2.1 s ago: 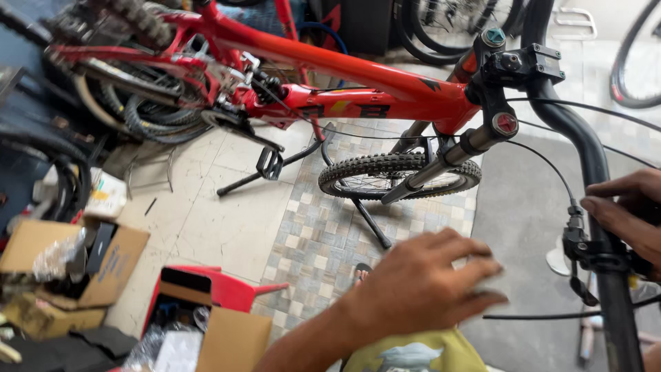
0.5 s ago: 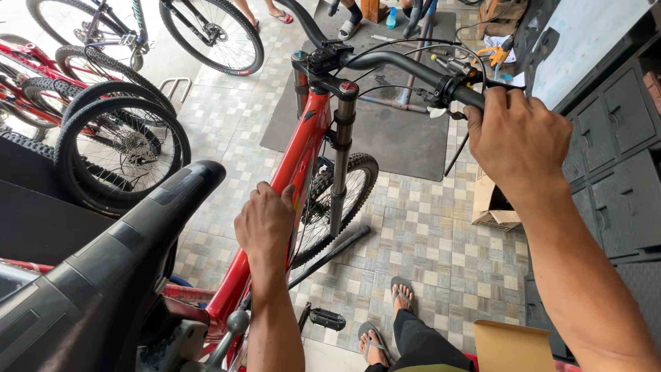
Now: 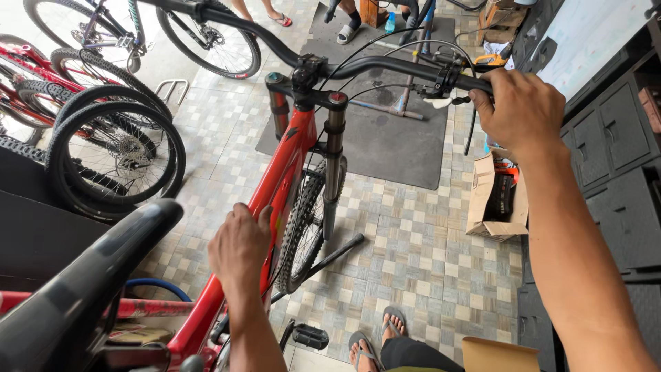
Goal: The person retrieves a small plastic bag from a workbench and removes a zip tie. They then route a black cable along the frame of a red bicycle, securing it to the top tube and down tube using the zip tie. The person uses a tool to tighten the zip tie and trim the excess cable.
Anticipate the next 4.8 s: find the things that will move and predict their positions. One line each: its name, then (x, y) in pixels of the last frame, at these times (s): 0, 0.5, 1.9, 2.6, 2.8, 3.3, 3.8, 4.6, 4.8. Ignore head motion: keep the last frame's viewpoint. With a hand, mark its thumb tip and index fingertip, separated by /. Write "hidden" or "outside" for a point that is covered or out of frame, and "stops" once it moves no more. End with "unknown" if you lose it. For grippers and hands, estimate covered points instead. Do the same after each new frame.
red mountain bicycle: (263, 212) (262, 212) hidden hidden hidden hidden outside stops
left hand: (267, 209)/(249, 228) (260, 215)/(239, 229) outside outside outside unknown
right hand: (473, 93)/(492, 86) (473, 98)/(491, 87) outside unknown

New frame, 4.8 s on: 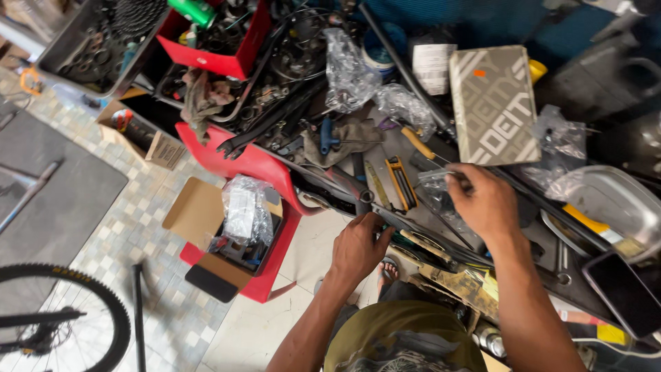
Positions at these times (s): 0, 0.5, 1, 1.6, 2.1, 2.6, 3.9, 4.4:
small clear plastic bag with red part: (218, 244) (218, 244) (218, 244) (218, 244) (218, 244) (218, 244) (263, 212) (237, 198)
left hand: (391, 230)/(381, 226) (390, 228)/(382, 222) (429, 248)/(420, 237) (404, 255)/(395, 242) (340, 264)/(333, 258) (280, 263)/(272, 257) (151, 229)/(144, 219) (186, 241)/(187, 236)
right hand: (448, 178)/(450, 167) (502, 155)/(505, 146) (455, 212)/(459, 202) (421, 189)/(429, 175) (333, 239)/(334, 225) (303, 232)/(302, 221) (215, 220)/(212, 217) (205, 217)/(204, 214)

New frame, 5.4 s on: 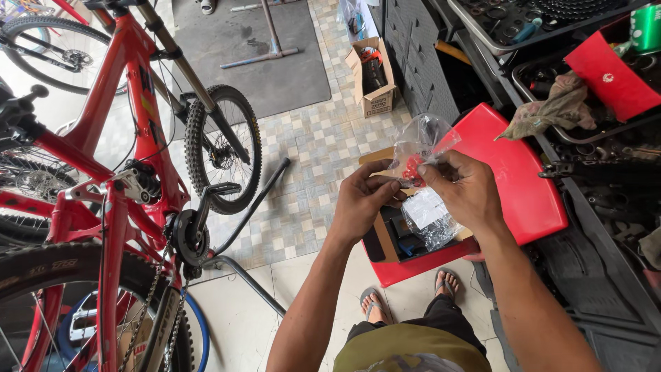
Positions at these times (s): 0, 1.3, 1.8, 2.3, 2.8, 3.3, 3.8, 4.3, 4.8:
small clear plastic bag with red part: (419, 155) (436, 158) (437, 162) (442, 170) (443, 170) (444, 167) (441, 167) (440, 173) (441, 182)
left hand: (395, 184)/(394, 165) (404, 182)/(406, 184) (415, 186)/(416, 178) (416, 188)/(417, 191) (399, 178)/(417, 188) (408, 184)/(415, 180) (409, 186)/(415, 184) (398, 177)/(404, 171) (410, 185)/(413, 180)
right hand: (422, 169)/(425, 168) (436, 175)/(439, 174) (441, 180)/(439, 169) (450, 165)/(451, 159) (462, 162)/(463, 153) (463, 160)/(464, 154) (456, 164)/(467, 144) (487, 162)/(460, 165) (457, 188)/(448, 173)

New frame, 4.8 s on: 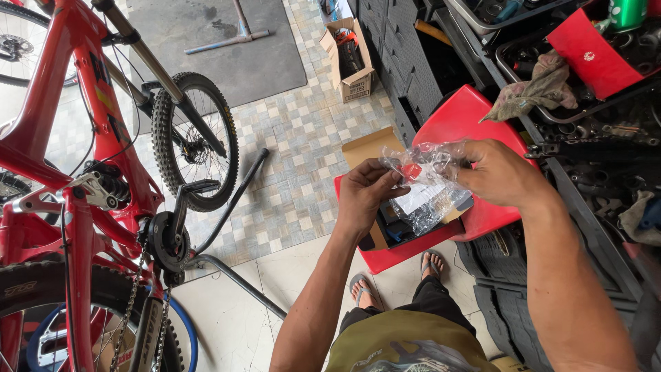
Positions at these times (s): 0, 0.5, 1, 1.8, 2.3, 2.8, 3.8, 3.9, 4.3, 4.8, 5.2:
small clear plastic bag with red part: (423, 167) (422, 179) (424, 180) (426, 189) (412, 204) (402, 175) (356, 81) (356, 81) hidden hidden hidden
tiny metal fitting: hidden hidden hidden hidden hidden hidden (323, 72) (320, 55) outside outside outside
left hand: (394, 172)/(397, 168) (400, 181)/(398, 181) (402, 182)/(408, 182) (398, 192)/(400, 194) (395, 204)/(392, 194) (365, 180)/(365, 177) (312, 66)/(314, 59) (308, 49)/(309, 43) outside outside outside
right hand: (440, 172)/(430, 158) (427, 186)/(421, 169) (418, 189)/(417, 169) (442, 195)/(447, 183) (414, 217)/(417, 208) (418, 187)/(420, 188) (330, 81)/(326, 87) (327, 67)/(324, 74) outside outside outside

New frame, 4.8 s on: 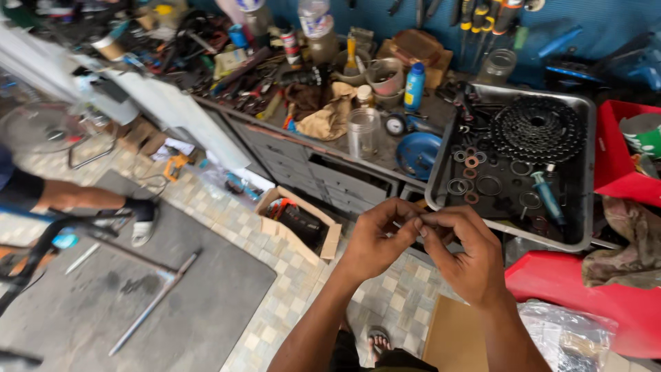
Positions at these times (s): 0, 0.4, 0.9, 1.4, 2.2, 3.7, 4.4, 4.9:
tiny metal fitting: (420, 218) (418, 172) (400, 112) (429, 91) (431, 87) hidden hidden hidden
clear plastic jar: (364, 132) (364, 132) (364, 132) (364, 132) (459, 111) outside stops
left hand: (418, 225)/(417, 219) (414, 177)/(412, 169) (395, 114)/(395, 116) (427, 96)/(423, 93) (428, 87)/(428, 90) (392, 132)/(385, 129) (374, 216)/(359, 213) outside
right hand: (424, 232)/(427, 219) (421, 181)/(426, 161) (401, 121)/(406, 100) (467, 65)/(469, 55) (457, 144)/(441, 101) (436, 141)/(434, 139) (318, 179)/(303, 174) (171, 246)/(156, 245)

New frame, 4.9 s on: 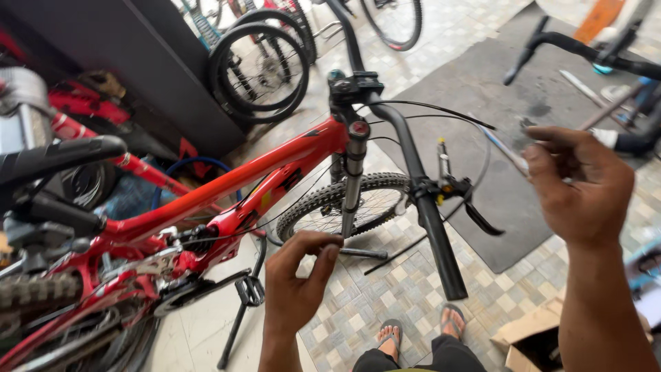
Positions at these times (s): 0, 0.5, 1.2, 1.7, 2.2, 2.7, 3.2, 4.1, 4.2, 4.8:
left hand: (337, 248)/(338, 239) (364, 227)/(363, 222) (487, 244)/(507, 217) outside outside outside outside outside outside outside

